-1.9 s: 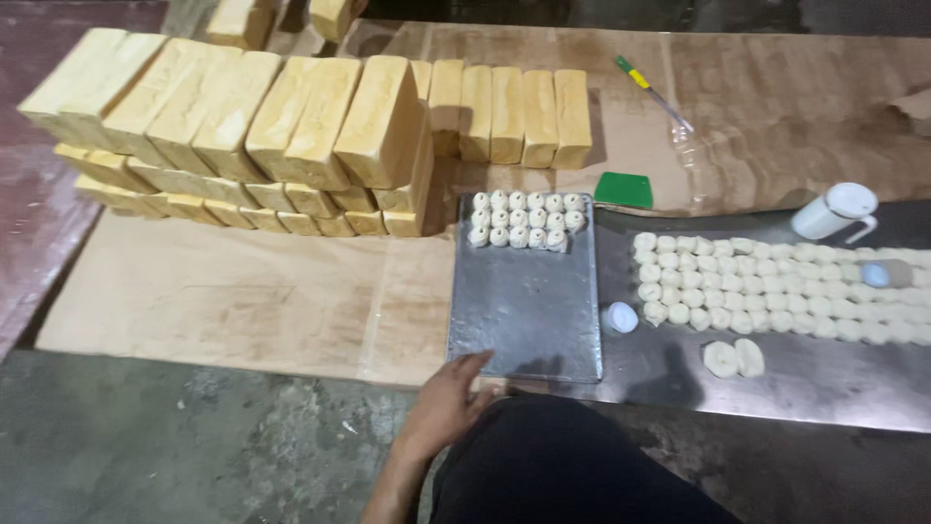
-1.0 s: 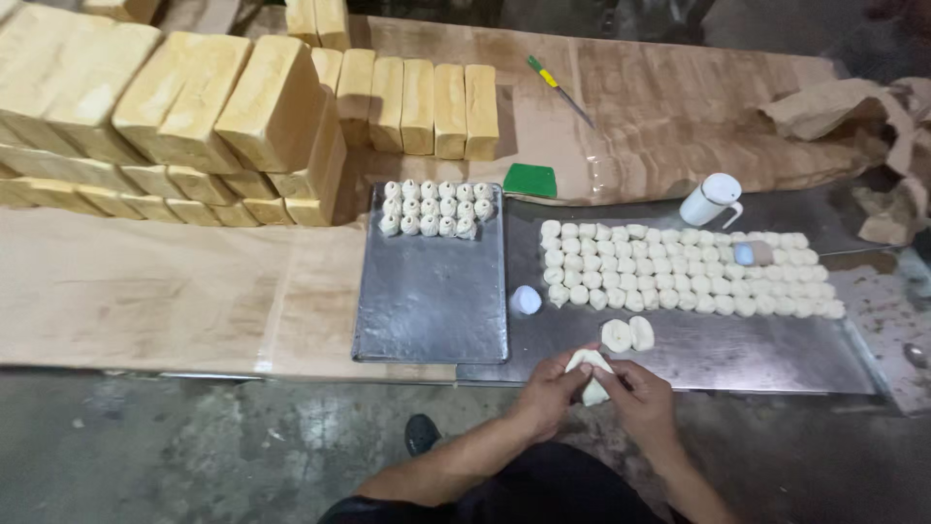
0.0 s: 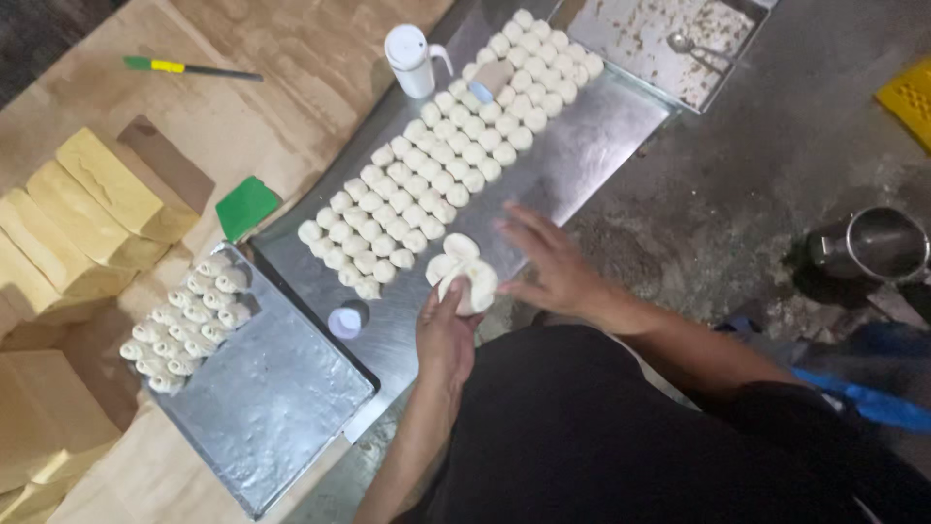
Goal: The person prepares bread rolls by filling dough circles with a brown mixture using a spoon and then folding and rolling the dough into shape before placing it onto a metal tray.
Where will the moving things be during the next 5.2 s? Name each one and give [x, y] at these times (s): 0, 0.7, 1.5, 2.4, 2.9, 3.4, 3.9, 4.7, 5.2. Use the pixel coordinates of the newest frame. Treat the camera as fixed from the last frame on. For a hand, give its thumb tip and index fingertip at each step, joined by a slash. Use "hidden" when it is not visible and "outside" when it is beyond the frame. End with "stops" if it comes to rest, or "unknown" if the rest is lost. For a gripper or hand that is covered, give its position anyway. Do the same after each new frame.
white dough circle (bread roll): [468, 285] [505, 170] [513, 181] [554, 176] [543, 205] [544, 205] [542, 202] [549, 209] [591, 97]
metal spoon: [695, 48] [695, 48] [695, 48] [676, 68] [640, 13] [629, 21] [618, 29] [591, 74] [645, 23]
scoop of brown filling: hidden hidden hidden hidden hidden hidden hidden [573, 73] [619, 19]
left hand: [450, 289]/[458, 271] [509, 195]/[496, 165] [516, 178]/[516, 173] [548, 170]/[539, 170] [540, 200]/[525, 208] [533, 199]/[522, 203] [529, 196]/[521, 203] [542, 203]/[530, 210] [579, 88]/[573, 93]
right hand: [504, 290]/[504, 224] [624, 102]/[639, 61] [581, 188]/[543, 164] [699, 80]/[694, 79] [666, 16]/[660, 10] [642, 22]/[641, 24] [637, 32]/[627, 26] [610, 74]/[596, 72] [672, 27]/[654, 15]

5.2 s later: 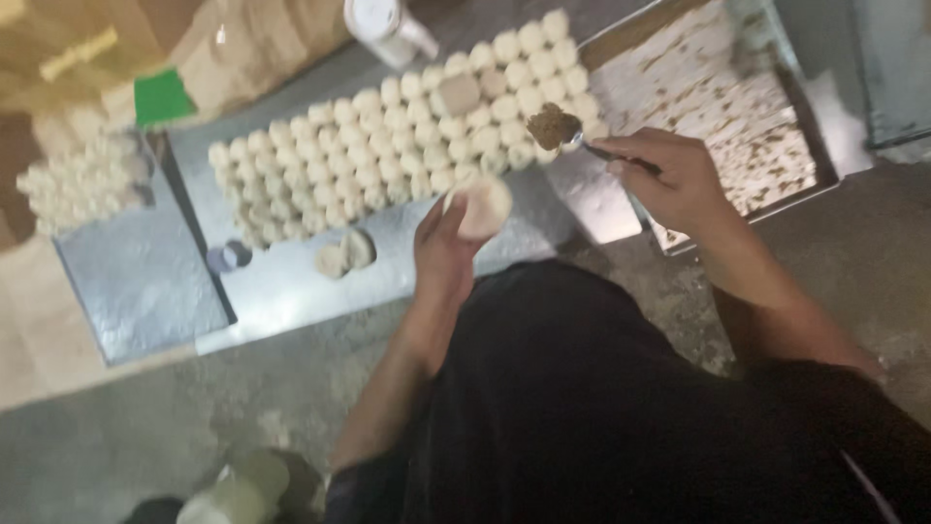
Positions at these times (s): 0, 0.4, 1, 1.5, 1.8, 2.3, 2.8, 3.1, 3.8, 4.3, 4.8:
white dough circle (bread roll): [479, 207] [524, 199] [469, 208] [459, 233] [400, 273] [246, 354] [190, 381] [184, 363] [245, 283] [255, 275] [203, 331]
metal spoon: [585, 144] [556, 180] [706, 133] [695, 157] stops
scoop of brown filling: [551, 127] [507, 192] [468, 203] [460, 233] [399, 270] [241, 355] [189, 386] [182, 371] hidden hidden [203, 336]
left hand: [457, 199]/[470, 185] [470, 178]/[519, 170] [448, 209]/[458, 185] [441, 239]/[448, 206] [391, 277]/[395, 243] [248, 361]/[241, 327] [183, 396]/[160, 371] [175, 383]/[156, 357] [253, 295]/[227, 265] [260, 280]/[186, 245] [198, 334]/[141, 301]
right hand: [611, 169]/[597, 144] [590, 183]/[572, 178] [734, 172]/[721, 154] [565, 214]/[556, 179] [444, 287]/[413, 243] [272, 361]/[247, 325] [221, 371]/[206, 361] [215, 359]/[190, 344] [271, 288]/[229, 266] [286, 269]/[261, 258] [240, 320]/[206, 317]

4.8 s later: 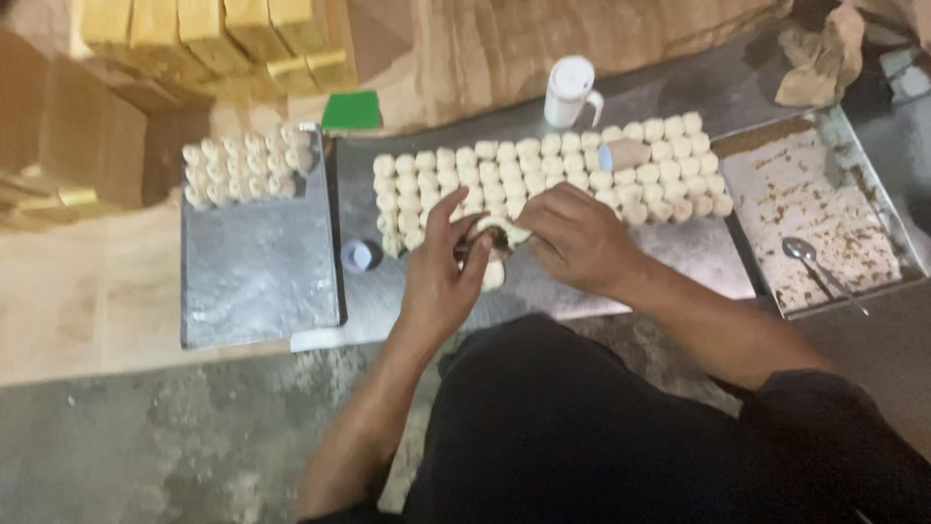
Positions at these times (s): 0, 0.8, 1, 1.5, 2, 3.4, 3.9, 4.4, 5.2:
white dough circle (bread roll): [498, 233] [366, 275] [375, 285] [404, 268] [448, 239] [348, 288] [368, 267] [449, 196] [402, 220]
scoop of brown filling: [493, 237] [393, 276] [370, 285] [397, 272] hidden hidden hidden hidden hidden
left hand: [488, 235]/[463, 184] [351, 286]/[322, 245] [362, 288]/[361, 272] [385, 271]/[383, 252] [441, 243]/[434, 231] [314, 284]/[329, 282] [353, 262]/[353, 258] [437, 200]/[425, 184] [404, 234]/[381, 198]
right hand: [532, 234]/[518, 216] [393, 285]/[384, 271] [401, 295]/[384, 273] [428, 275]/[413, 255] [468, 247]/[454, 227] [358, 300]/[352, 291] [390, 278]/[378, 250] [469, 203]/[456, 181] [429, 220]/[408, 194]

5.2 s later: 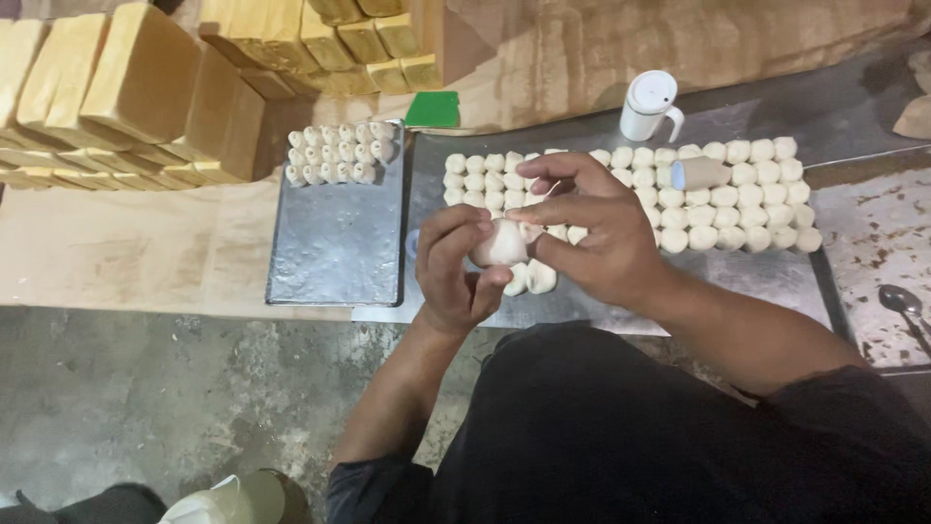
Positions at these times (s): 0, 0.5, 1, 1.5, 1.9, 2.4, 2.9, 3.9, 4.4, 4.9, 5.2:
white dough circle (bread roll): [503, 242] [374, 303] [358, 318] [427, 304] [536, 255] [596, 206] [537, 259] [389, 241] [369, 239] [423, 212] [415, 215]
white paper liner: hidden hidden hidden hidden hidden hidden hidden hidden [397, 236] [409, 212] hidden
left hand: [506, 257]/[485, 219] [383, 294]/[377, 279] [327, 353]/[354, 293] [412, 341]/[421, 262] [536, 268]/[540, 225] [603, 206]/[592, 177] [517, 236]/[529, 243] [295, 278]/[315, 274] [385, 221]/[407, 228] [385, 198]/[408, 187] [403, 193]/[426, 200]
right hand: [527, 244]/[512, 218] [394, 314]/[398, 297] [385, 326]/[382, 318] [446, 302]/[449, 292] [554, 258]/[557, 238] [602, 213]/[609, 189] [551, 258]/[544, 244] [396, 237]/[397, 231] [378, 250]/[373, 237] [429, 215]/[432, 205] [422, 222]/[408, 203]

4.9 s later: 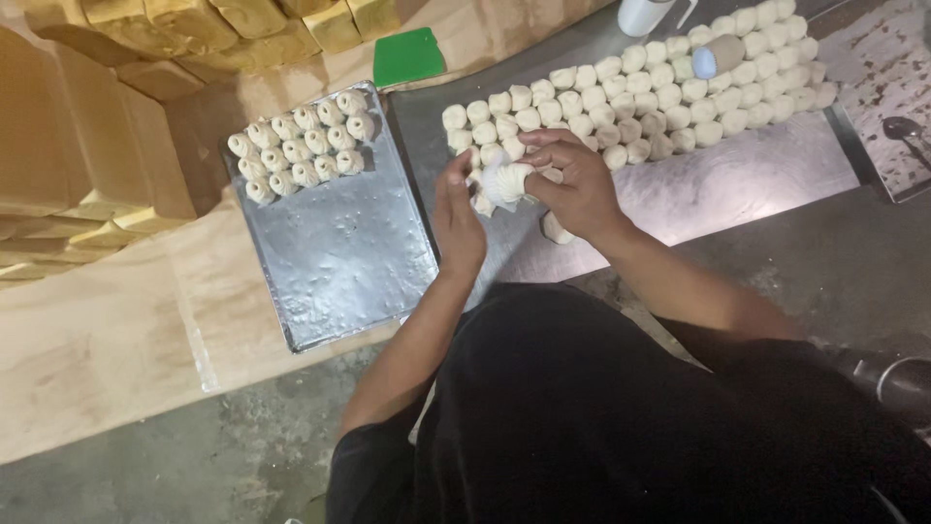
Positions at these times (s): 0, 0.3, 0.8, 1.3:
white dough circle (bread roll): [508, 182] [513, 187] [503, 225] [528, 238]
left hand: [451, 179]/[464, 159] [490, 164]/[510, 167] [491, 189]/[512, 189] [519, 199]/[539, 195]
right hand: [528, 182]/[528, 170] [531, 192]/[514, 175] [514, 223]/[501, 214] [542, 242]/[527, 231]

